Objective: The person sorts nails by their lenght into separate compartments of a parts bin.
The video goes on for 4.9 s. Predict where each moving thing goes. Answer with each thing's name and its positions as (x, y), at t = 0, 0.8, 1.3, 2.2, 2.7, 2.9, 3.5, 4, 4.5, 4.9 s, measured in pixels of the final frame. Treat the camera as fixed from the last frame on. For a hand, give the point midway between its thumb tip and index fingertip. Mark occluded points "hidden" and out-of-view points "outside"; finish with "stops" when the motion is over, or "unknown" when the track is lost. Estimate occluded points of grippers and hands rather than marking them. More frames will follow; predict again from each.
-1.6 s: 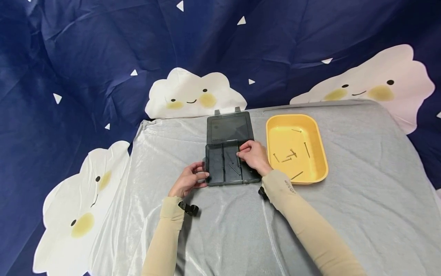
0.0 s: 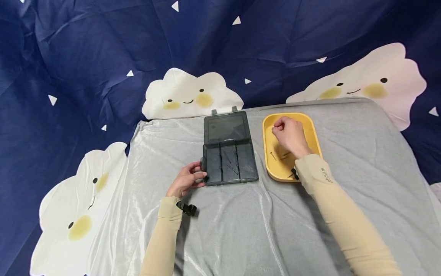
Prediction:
right hand: (280, 128) (300, 141) (301, 144) (301, 145) (301, 140) (299, 143) (298, 147) (297, 146) (296, 140) (295, 135)

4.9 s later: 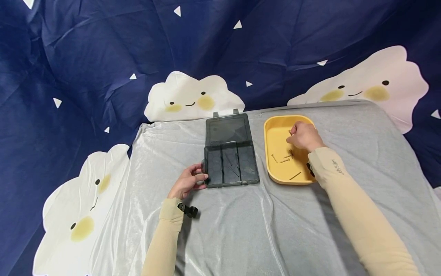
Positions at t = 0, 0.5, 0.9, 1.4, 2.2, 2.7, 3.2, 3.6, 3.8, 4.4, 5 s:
long dark nail: (290, 133) (287, 128) (283, 128) (276, 129) (248, 143) (237, 156) (232, 164) (231, 167) stops
right hand: (296, 137) (292, 131) (288, 130) (279, 131) (254, 144) (242, 158) (237, 166) (236, 169) (236, 169) (238, 165) (252, 157)

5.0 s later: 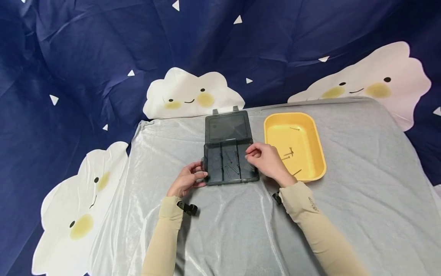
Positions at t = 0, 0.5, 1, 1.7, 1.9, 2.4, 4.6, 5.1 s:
long dark nail: (296, 172) (296, 172) (296, 172) (296, 172) (296, 172) (296, 172) (287, 167) (287, 167)
right hand: (252, 155) (273, 150) (297, 154) (301, 166) (303, 169) (300, 172) (299, 168) (299, 168)

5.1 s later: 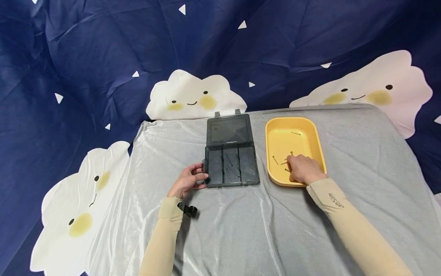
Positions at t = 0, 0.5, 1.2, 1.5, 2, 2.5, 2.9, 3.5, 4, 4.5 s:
long dark nail: (288, 170) (288, 165) (289, 164) (288, 162) (288, 158) (283, 151) (278, 147) (263, 143) (249, 147) (240, 151)
right hand: (300, 172) (299, 168) (299, 168) (298, 167) (297, 162) (292, 156) (286, 152) (269, 147) (254, 149) (245, 153)

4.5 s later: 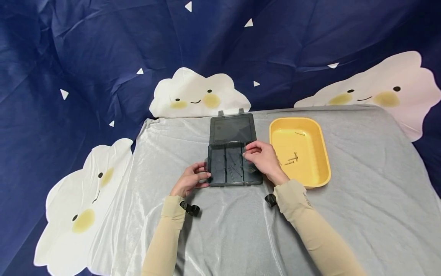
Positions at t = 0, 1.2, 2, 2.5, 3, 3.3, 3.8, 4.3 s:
long dark nail: (244, 151) (238, 155) (235, 160) stops
right hand: (249, 152) (244, 156) (250, 152) (255, 147) (276, 141) (288, 142) (293, 157) (295, 164)

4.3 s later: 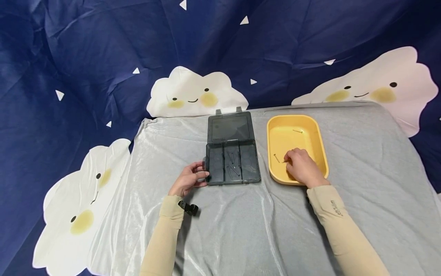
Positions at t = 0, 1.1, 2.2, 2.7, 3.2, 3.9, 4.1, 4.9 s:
short silver nail: (285, 162) hidden (285, 166) (285, 166) (287, 163) (288, 159) (287, 157) (280, 150)
right hand: (293, 162) (295, 166) (293, 167) (293, 166) (293, 164) (294, 161) (294, 159) (286, 152)

